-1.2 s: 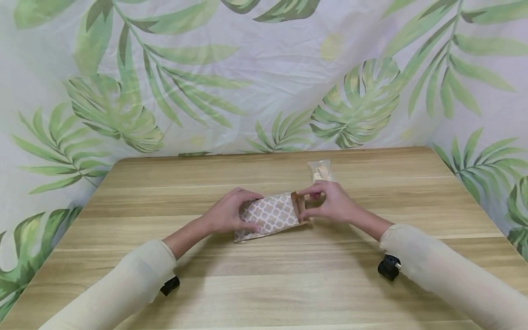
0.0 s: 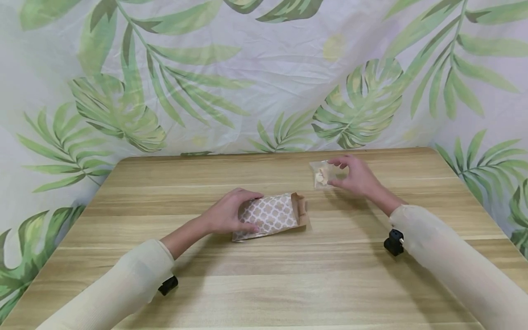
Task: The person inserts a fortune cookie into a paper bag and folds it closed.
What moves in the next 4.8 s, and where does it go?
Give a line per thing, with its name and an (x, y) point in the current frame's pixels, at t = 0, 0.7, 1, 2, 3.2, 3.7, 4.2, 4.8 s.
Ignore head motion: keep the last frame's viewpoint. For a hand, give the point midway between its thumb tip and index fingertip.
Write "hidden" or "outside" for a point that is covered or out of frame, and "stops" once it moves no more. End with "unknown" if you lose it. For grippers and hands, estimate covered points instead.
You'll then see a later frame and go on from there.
fortune cookie in clear wrapper: (322, 175) (322, 175) (322, 174) (326, 180) (327, 183) (326, 185) (327, 187) (325, 194)
right hand: (318, 172) (319, 172) (318, 174) (319, 181) (321, 181) (321, 181) (322, 182) (322, 188)

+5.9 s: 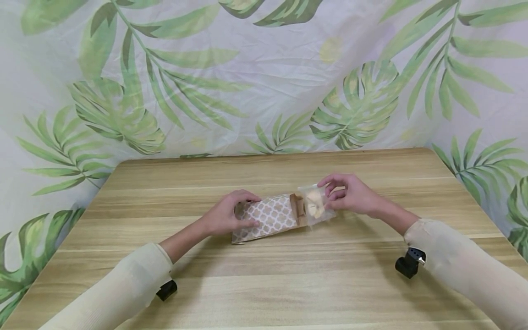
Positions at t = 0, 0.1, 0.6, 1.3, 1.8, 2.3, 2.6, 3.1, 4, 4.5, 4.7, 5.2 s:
fortune cookie in clear wrapper: (315, 204) (314, 203) (311, 201) (308, 210) (307, 211) (305, 212) (301, 212) (300, 212) (298, 212) (297, 212) (297, 211) hidden
left hand: (251, 212) (251, 212) (250, 212) (251, 213) (251, 213) (251, 214) (251, 214) (252, 214) (245, 218) stops
right hand: (312, 197) (311, 198) (307, 197) (306, 205) (305, 204) (302, 204) (296, 204) (294, 205) (295, 208) (292, 210) (292, 209) (287, 212)

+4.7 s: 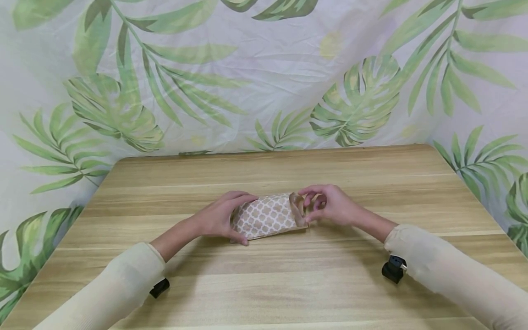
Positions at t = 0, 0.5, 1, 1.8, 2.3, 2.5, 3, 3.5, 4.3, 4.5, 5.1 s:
patterned paper bag: (266, 216) (266, 216) (266, 216) (266, 216) (266, 216) (266, 216) (268, 219) (270, 224) (277, 222) (279, 221) (283, 208)
left hand: (244, 219) (244, 219) (244, 219) (244, 219) (245, 219) (245, 218) (246, 209) (253, 204) (261, 198) (263, 196) (266, 191)
right hand: (292, 207) (286, 209) (283, 207) (282, 207) (282, 206) (285, 205) (293, 202) (294, 201) (287, 198) (286, 197) (287, 188)

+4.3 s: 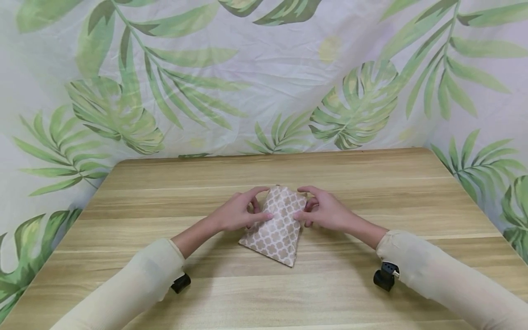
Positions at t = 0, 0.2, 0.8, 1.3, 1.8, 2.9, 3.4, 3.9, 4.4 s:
patterned paper bag: (276, 225) (279, 223) (283, 210) (285, 199) (285, 200) (284, 205) (285, 207) stops
left hand: (261, 200) (263, 198) (266, 193) (266, 195) (265, 197) (269, 196) (269, 185) stops
right hand: (287, 201) (286, 199) (287, 190) (291, 187) (290, 191) (282, 193) (280, 181) stops

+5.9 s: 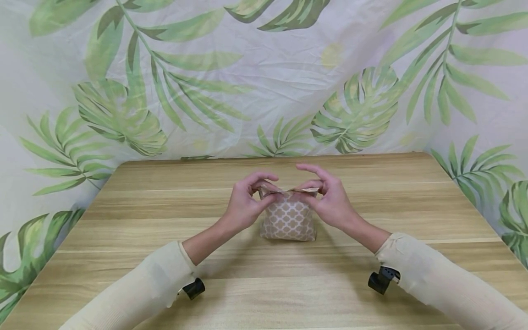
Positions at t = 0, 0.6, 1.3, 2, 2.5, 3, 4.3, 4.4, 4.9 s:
patterned paper bag: (288, 216) (291, 223) (293, 231) (291, 228) (292, 227) (290, 228) (293, 227) stops
left hand: (270, 188) (269, 192) (268, 196) (265, 198) (272, 198) (277, 201) (280, 199) (283, 199) (285, 196)
right hand: (286, 182) (288, 185) (293, 195) (296, 199) (295, 200) (296, 200) (288, 198) (288, 197) (295, 194)

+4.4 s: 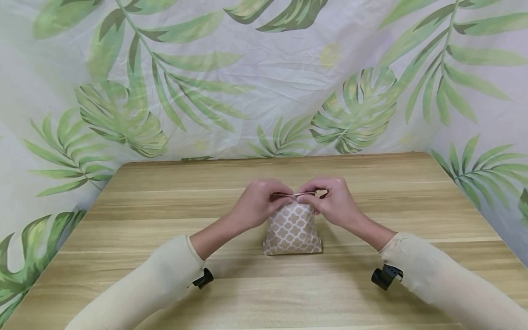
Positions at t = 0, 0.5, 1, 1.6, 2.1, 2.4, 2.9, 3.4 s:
left hand: (283, 199) (284, 195) (292, 195) (285, 198) (278, 197) (271, 196) (264, 198) (262, 199)
right hand: (287, 196) (294, 194) (294, 193) (298, 196) (299, 196) stops

